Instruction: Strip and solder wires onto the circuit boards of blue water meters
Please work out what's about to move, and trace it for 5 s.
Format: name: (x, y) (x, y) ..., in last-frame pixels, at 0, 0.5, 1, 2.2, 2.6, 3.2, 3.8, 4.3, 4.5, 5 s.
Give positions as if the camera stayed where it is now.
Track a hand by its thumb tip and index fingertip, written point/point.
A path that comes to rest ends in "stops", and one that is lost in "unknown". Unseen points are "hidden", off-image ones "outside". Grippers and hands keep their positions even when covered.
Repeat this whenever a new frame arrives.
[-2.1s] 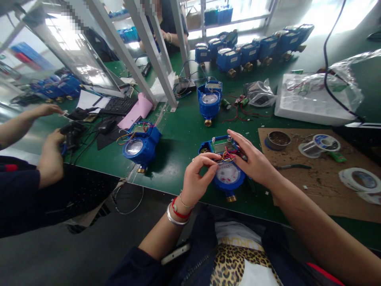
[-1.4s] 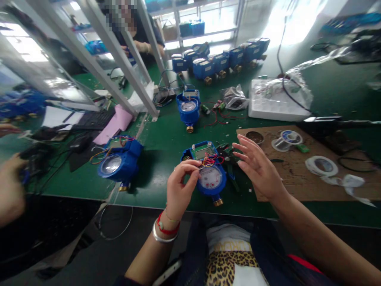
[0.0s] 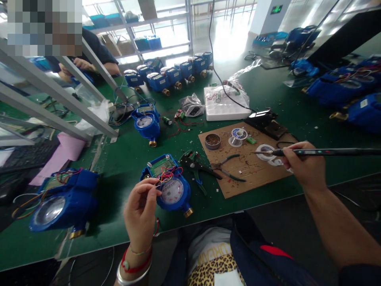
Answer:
black soldering iron: hidden (290, 150) (294, 150) hidden (299, 156) (311, 133) (314, 142) (262, 158) (260, 157) (257, 161)

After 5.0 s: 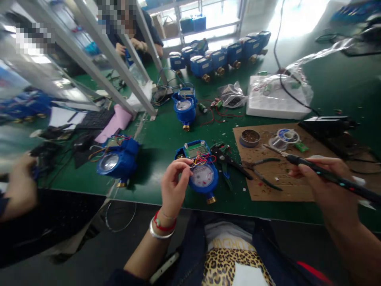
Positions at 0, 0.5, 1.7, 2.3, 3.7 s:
black soldering iron: (318, 170) hidden (249, 184) (249, 184) (280, 169)

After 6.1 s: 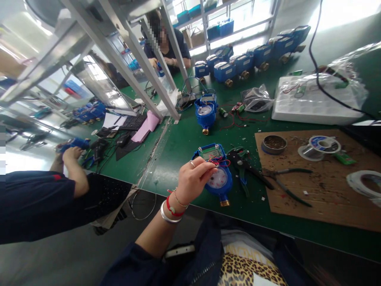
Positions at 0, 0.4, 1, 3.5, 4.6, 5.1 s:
blue water meter with open circuit board: (214, 169) (215, 169) (206, 169) hidden hidden hidden
left hand: (215, 170)/(216, 169) (215, 175)/(203, 157) (200, 176)/(195, 163) unknown

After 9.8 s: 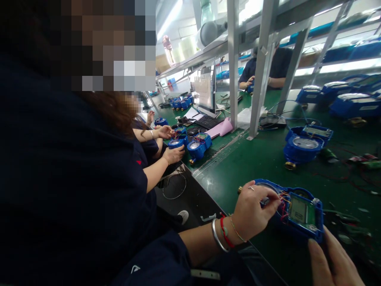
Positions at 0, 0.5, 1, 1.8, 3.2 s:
blue water meter with open circuit board: (287, 208) (287, 208) (288, 208) (286, 207) (278, 203)
left hand: (284, 204)/(283, 203) (282, 204)/(279, 204) (281, 204)/(278, 204) (280, 206)/(276, 205) (275, 199)/(275, 198)

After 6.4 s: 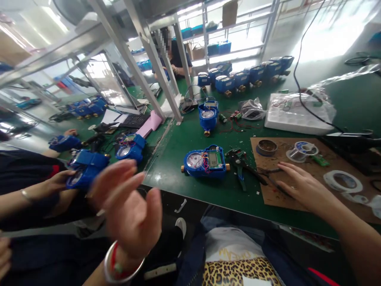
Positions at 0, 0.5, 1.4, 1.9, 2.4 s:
blue water meter with open circuit board: (205, 163) (207, 163) (238, 148) (225, 153) (213, 159)
left hand: (171, 181)/(167, 166) (199, 162)/(199, 162) unknown

